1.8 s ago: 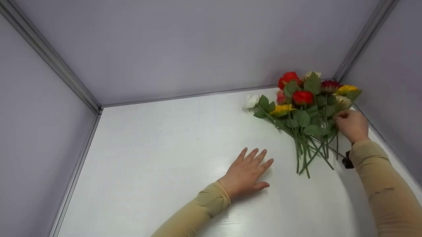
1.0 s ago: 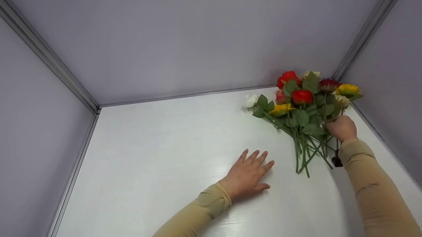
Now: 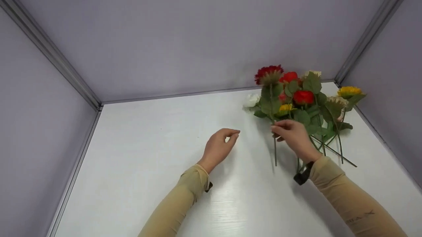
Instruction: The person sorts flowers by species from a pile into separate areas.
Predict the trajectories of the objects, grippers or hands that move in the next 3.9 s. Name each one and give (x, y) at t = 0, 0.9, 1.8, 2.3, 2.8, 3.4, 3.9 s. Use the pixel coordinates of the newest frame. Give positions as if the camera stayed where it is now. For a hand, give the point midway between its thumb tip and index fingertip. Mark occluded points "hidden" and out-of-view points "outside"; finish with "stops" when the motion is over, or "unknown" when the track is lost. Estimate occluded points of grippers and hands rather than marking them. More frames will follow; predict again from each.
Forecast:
dark red flower: (271, 101) (218, 110) (207, 109) (136, 118) (121, 128) stops
left hand: (240, 134) (223, 123) (209, 134) (134, 138) (119, 144) stops
right hand: (272, 125) (228, 159) (223, 155) (211, 151) (204, 156) unknown

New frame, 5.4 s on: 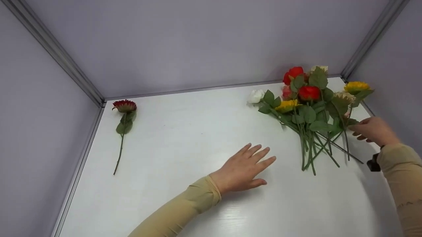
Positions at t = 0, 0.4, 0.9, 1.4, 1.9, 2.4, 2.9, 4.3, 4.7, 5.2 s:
cream flower: (342, 110) (342, 110) (341, 110) (341, 111) (348, 107) (354, 99) (317, 92) (249, 110) (228, 113) (154, 116)
left hand: (271, 169) (298, 179) (309, 183) (308, 183) (308, 183) (305, 179) (282, 153) (244, 142) (220, 140) (146, 139)
right hand: (348, 127) (344, 132) (341, 134) (340, 135) (342, 128) (348, 118) (309, 112) (246, 119) (234, 125) (209, 139)

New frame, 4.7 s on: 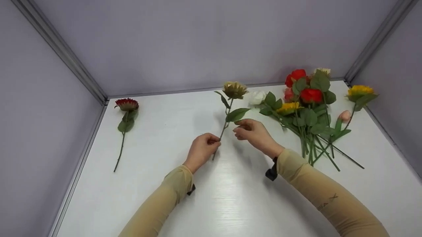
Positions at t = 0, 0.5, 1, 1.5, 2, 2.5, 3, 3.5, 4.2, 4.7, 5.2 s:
cream flower: (228, 114) (154, 115) (133, 121) stops
yellow sunflower: (356, 105) (356, 105) (356, 105) (356, 105) (356, 105) (356, 105) (356, 105) (355, 107) (353, 88) (301, 76) (235, 105)
left hand: (220, 141) (146, 137) (125, 142) (126, 143) (135, 131) (207, 135) (266, 172) (272, 183) (269, 177) (243, 139) (233, 121)
right hand: (234, 126) (209, 140) (198, 147) (198, 151) (217, 135) (282, 109) (346, 107) (345, 123) (342, 111) (297, 109) (240, 136)

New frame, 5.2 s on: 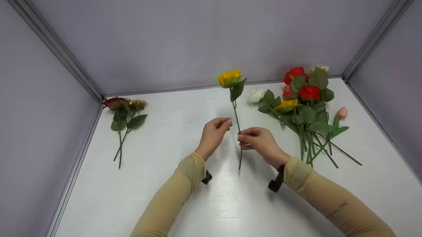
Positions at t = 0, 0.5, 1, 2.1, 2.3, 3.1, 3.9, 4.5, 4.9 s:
yellow sunflower: (234, 103) (221, 107) (222, 108) (116, 109) (119, 109) stops
left hand: (232, 119) (225, 120) (225, 129) (120, 128) (123, 128) (124, 132) (147, 112) (215, 131) (252, 152)
right hand: (240, 134) (226, 145) (223, 148) (206, 151) (205, 153) (207, 156) (225, 137) (265, 115) (296, 107)

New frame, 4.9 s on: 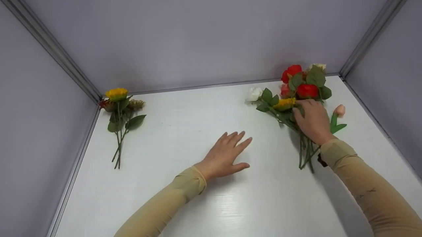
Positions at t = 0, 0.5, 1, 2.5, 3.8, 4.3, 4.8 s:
cream flower: (317, 80) (317, 80) (318, 81) (297, 82) (246, 101) (236, 102) (178, 99)
left hand: (250, 150) (279, 173) (287, 185) (262, 153) (242, 152) (233, 144) (172, 136)
right hand: (294, 105) (327, 105) (324, 110) (291, 105) (243, 117) (234, 119) (218, 131)

